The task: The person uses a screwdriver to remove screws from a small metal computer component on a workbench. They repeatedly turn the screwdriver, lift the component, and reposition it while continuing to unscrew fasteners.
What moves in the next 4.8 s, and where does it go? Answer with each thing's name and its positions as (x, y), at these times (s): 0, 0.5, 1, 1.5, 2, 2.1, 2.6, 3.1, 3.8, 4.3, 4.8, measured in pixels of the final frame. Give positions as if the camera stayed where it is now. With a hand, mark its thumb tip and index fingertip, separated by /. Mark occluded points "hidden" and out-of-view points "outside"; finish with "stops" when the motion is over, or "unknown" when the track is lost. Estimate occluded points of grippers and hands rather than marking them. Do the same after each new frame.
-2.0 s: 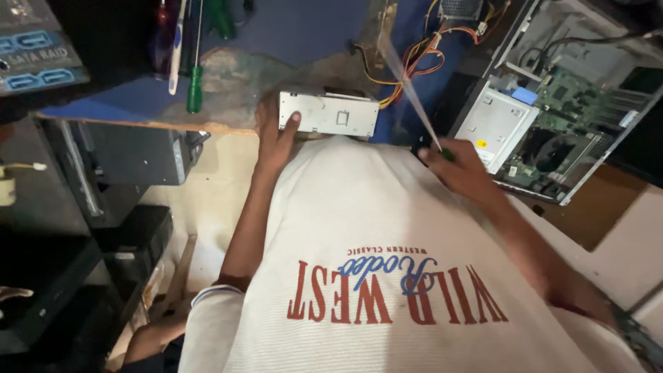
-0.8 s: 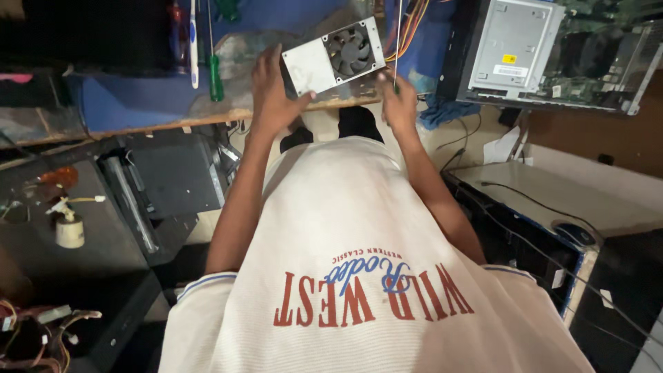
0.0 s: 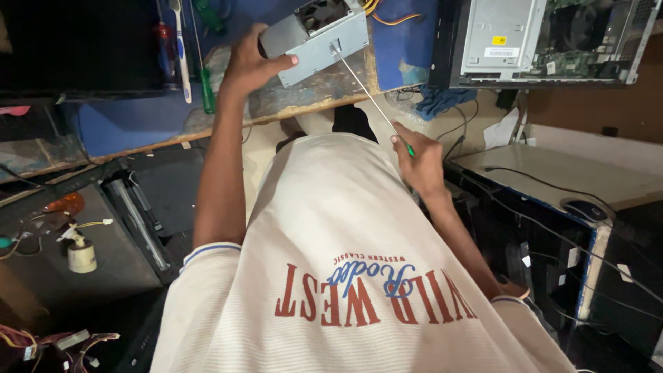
long green-handled screwdriver: (377, 106) (388, 95) (389, 88) (382, 95) (395, 100) (392, 95) (392, 100) (391, 93) (389, 87) (405, 90) (418, 86)
left hand: (295, 62)/(271, 27) (295, 61)/(273, 31) (301, 70)/(274, 33) (305, 77)/(272, 32) (314, 90)/(278, 48) (317, 94)/(281, 52) (342, 70)/(310, 10) (337, 68)/(312, 15) (341, 63)/(308, 15) (326, 72)/(307, 10) (336, 64)/(317, 1)
right hand: (395, 139)/(395, 122) (405, 127)/(405, 112) (411, 122)/(407, 112) (391, 132)/(391, 115) (411, 123)/(413, 124) (408, 128)/(409, 123) (409, 130)/(405, 119) (411, 119)/(400, 117) (409, 115)/(395, 118) (428, 124)/(425, 108) (448, 113)/(443, 99)

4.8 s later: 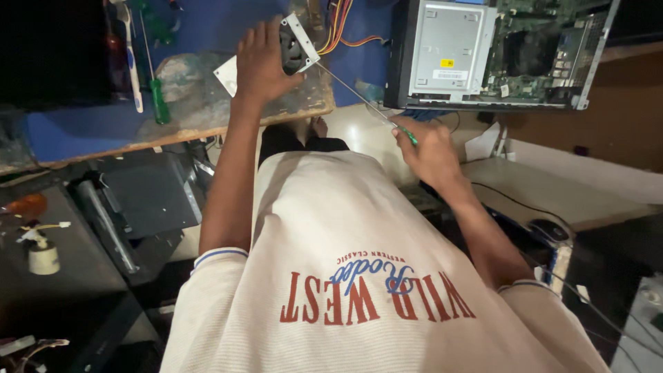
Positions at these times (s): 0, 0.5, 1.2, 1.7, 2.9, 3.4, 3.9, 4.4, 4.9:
long green-handled screwdriver: (369, 105) (379, 91) (378, 60) (369, 30) (358, 97) (357, 110) (365, 108) (362, 109) (339, 116)
left hand: (298, 77)/(276, 16) (309, 79)/(287, 19) (314, 79)/(292, 19) (312, 79)/(291, 20) (302, 62)/(276, 5) (301, 67)/(272, 7) (302, 65)/(273, 6) (300, 66)/(271, 8) (298, 67)/(272, 14)
right hand: (397, 133)/(393, 119) (408, 108)/(408, 109) (408, 69)/(399, 61) (383, 41)/(383, 36) (381, 132)/(376, 116) (377, 141)/(375, 124) (386, 134)/(384, 120) (382, 137)/(381, 123) (352, 160)/(349, 125)

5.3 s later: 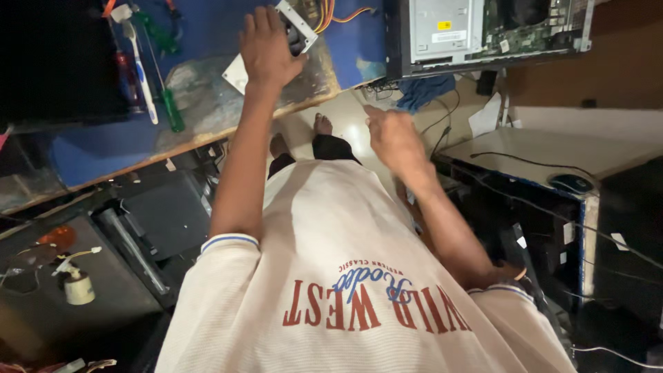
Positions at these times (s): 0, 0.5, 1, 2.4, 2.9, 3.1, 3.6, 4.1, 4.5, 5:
metal power supply unit with fan and wires: (276, 48) (280, 46) (281, 46) (263, 69) (262, 68) (262, 68) (262, 70) (262, 69) (265, 69) (269, 66)
long green-handled screwdriver: (358, 99) (361, 82) (370, 78) (365, 83) (365, 83) (364, 82) (365, 83) (365, 83) (368, 79) (361, 45)
left hand: (305, 55)/(269, 3) (309, 55)/(274, 1) (309, 56)/(275, 5) (293, 79)/(263, 30) (291, 79)/(262, 33) (291, 79)/(263, 32) (292, 80)/(264, 32) (292, 80)/(261, 33) (295, 78)/(263, 28) (303, 70)/(270, 25)
right hand: (368, 118)/(365, 110) (383, 109)/(380, 97) (398, 106)/(393, 91) (399, 103)/(392, 89) (399, 102)/(393, 89) (399, 102)/(392, 88) (399, 103)/(392, 87) (397, 101)/(389, 89) (405, 98)/(394, 86) (340, 17)/(334, 8)

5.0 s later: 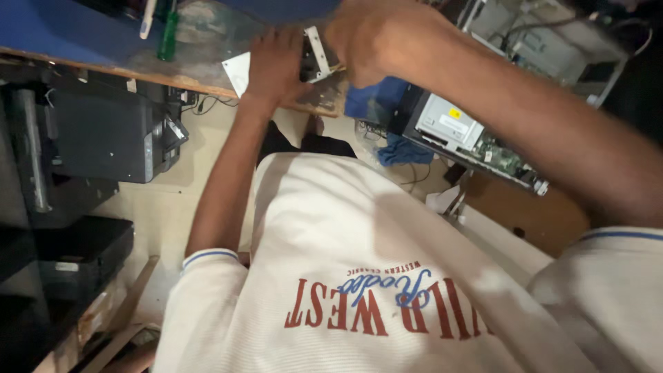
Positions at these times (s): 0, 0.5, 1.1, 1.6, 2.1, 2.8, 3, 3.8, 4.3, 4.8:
metal power supply unit with fan and wires: (280, 62) (287, 70) (287, 67) (279, 66) (275, 67) (283, 72) (282, 71) (275, 68) (288, 69) (290, 73)
long green-handled screwdriver: (371, 96) (381, 59) (361, 100) (352, 108) (353, 109) (346, 109) (344, 107) (359, 101) (315, 73) (316, 75)
left hand: (309, 84)/(300, 27) (316, 89)/(305, 34) (320, 86)/(303, 29) (310, 77)/(287, 42) (301, 76)/(284, 53) (301, 75)/(281, 56) (301, 71)/(279, 51) (295, 52)/(270, 35) (305, 97)/(286, 22) (295, 93)/(279, 17)
right hand: (365, 63)/(364, 52) (416, 56)/(406, 49) (404, 137)/(390, 111) (373, 151)/(367, 130) (376, 149)/(368, 127) (363, 146)/(358, 119) (357, 141)/(355, 114) (350, 137)/(355, 142) (298, 111)/(305, 95) (285, 113)/(302, 95)

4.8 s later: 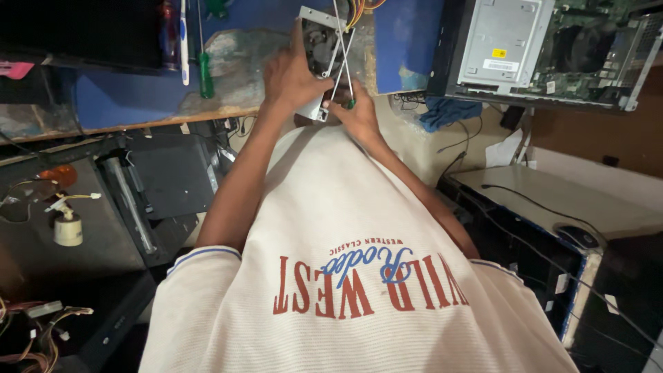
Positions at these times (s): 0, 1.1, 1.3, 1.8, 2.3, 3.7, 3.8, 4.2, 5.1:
metal power supply unit with fan and wires: (319, 62) (342, 52) (343, 50) (342, 52) (339, 51) (315, 54) stops
long green-handled screwdriver: (344, 56) (377, 55) (378, 52) (376, 53) (371, 52) (314, 50) (313, 51) (302, 62) (348, 45)
left hand: (329, 81)/(295, 11) (296, 84)/(301, 63) (307, 94)/(306, 63) (329, 92)/(314, 67) (315, 91)/(306, 73) (333, 97)/(288, 64) (332, 102)/(287, 63) (316, 108)/(276, 61) (327, 73)/(289, 22)
right hand: (324, 103)/(335, 81) (358, 73)/(359, 83) (360, 73)/(360, 83) (358, 78)/(358, 86) (349, 79)/(346, 88) (334, 78)/(336, 57) (336, 79)/(335, 59) (332, 85)/(342, 56) (323, 48)/(337, 34)

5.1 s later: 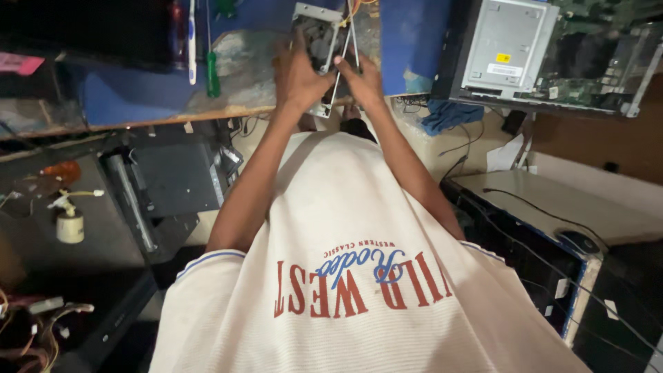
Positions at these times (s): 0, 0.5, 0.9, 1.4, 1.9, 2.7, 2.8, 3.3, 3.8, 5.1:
metal power supply unit with fan and wires: (319, 59) (316, 60) (316, 58) (319, 57) (319, 58) (323, 64) (323, 64) (333, 51) (339, 46) (364, 38)
long green-handled screwdriver: (354, 47) (348, 35) (350, 38) (323, 49) (314, 52) (323, 47) (319, 57) (349, 37) (372, 51) (398, 65)
left hand: (332, 74)/(296, 23) (314, 68)/outside (324, 72)/outside (338, 78)/(293, 4) (337, 74)/(288, 9) (334, 78)/(282, 24) (308, 76)/(272, 50) (325, 106)/(309, 86) (348, 87)/(311, 69) (367, 95)/(331, 55)
right hand: (329, 49)/(343, 36) (327, 48)/(338, 35) (327, 57)/(338, 48) (330, 79)/(340, 41) (340, 82)/(357, 27) (336, 82)/(358, 33) (334, 80)/(355, 37) (337, 64)/(338, 52) (353, 69)/(349, 69) (464, 76)/(440, 58)

